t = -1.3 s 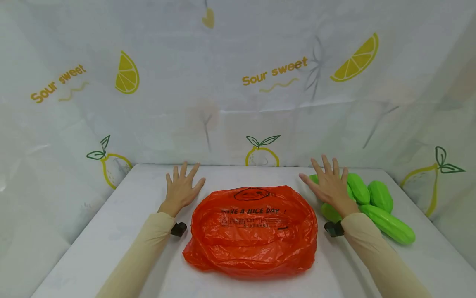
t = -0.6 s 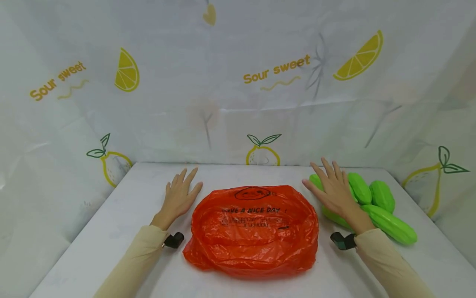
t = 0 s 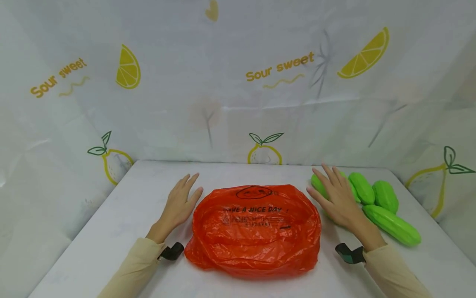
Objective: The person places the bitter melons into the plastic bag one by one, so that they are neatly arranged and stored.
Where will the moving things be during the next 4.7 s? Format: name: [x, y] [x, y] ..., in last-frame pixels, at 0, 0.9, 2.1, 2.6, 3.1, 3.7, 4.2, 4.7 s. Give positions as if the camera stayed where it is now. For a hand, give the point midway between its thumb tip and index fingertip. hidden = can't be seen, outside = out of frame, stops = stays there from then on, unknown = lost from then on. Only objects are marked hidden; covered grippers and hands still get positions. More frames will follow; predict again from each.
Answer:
left hand: [205, 182] [211, 201] [218, 216] stops
right hand: [317, 180] [309, 197] [308, 200] [320, 197] [325, 201] [334, 206] [341, 211] [342, 214]

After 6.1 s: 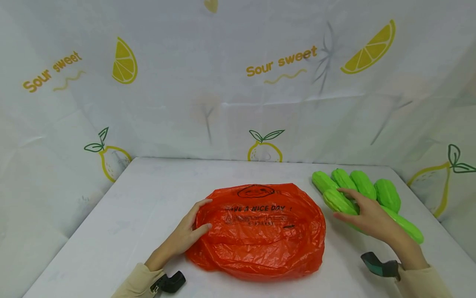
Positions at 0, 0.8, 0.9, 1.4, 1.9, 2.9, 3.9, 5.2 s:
green bitter melon: [343, 206] [341, 203] [341, 203] [339, 199] [334, 195] [306, 192] [265, 212] [239, 228]
right hand: [341, 203] [339, 200] [339, 199] [340, 190] [337, 188] [307, 185] [265, 206] [240, 218]

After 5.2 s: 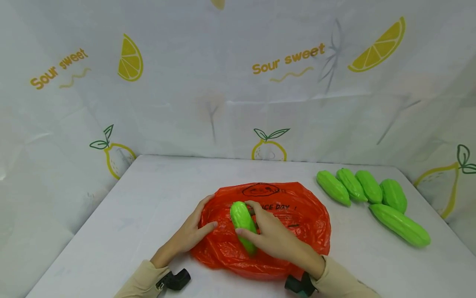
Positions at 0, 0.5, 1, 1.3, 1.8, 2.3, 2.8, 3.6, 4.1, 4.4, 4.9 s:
green bitter melon: [244, 227] [238, 230] [232, 234] [226, 235] [221, 232] [217, 225] stops
right hand: [245, 217] [239, 216] [234, 218] [231, 229] [230, 232] [228, 236] [231, 231] [246, 225] [258, 228] [267, 226] [279, 223]

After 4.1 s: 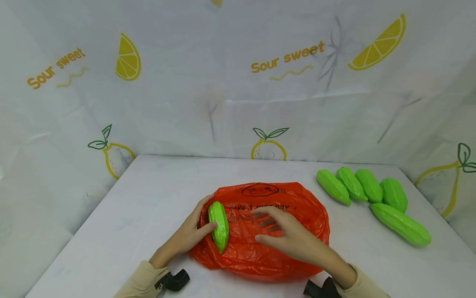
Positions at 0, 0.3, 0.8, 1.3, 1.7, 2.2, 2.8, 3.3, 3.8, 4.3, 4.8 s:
right hand: [258, 228] [267, 226] [279, 223] [291, 216] [309, 207] [329, 200] [343, 199] [353, 200] [360, 205] [373, 206] [381, 209]

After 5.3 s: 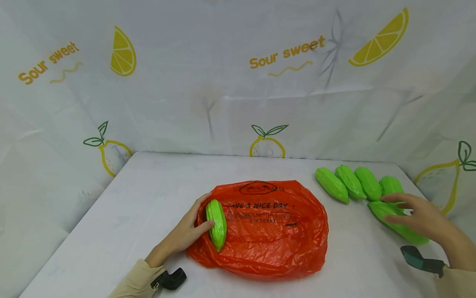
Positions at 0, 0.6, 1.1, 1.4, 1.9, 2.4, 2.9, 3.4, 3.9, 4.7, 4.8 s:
long green bitter melon: [399, 223] [399, 223] [398, 224] [398, 224] [398, 224] [393, 221] [384, 215] [373, 209] [364, 206] [352, 205] [349, 203]
right hand: [390, 209] [394, 214] [394, 215] [393, 215] [393, 215] [388, 213] [382, 206] [371, 201] [362, 199] [352, 195] [350, 192]

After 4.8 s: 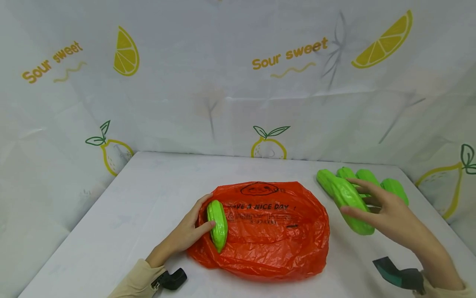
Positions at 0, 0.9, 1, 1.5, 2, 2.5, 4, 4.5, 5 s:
long green bitter melon: [351, 205] [321, 204] [319, 204] [303, 207] [287, 210] [274, 215] [249, 228] [242, 227] [237, 231]
right hand: [352, 194] [324, 193] [321, 194] [305, 198] [286, 202] [274, 208] [249, 217] [243, 216] [238, 229]

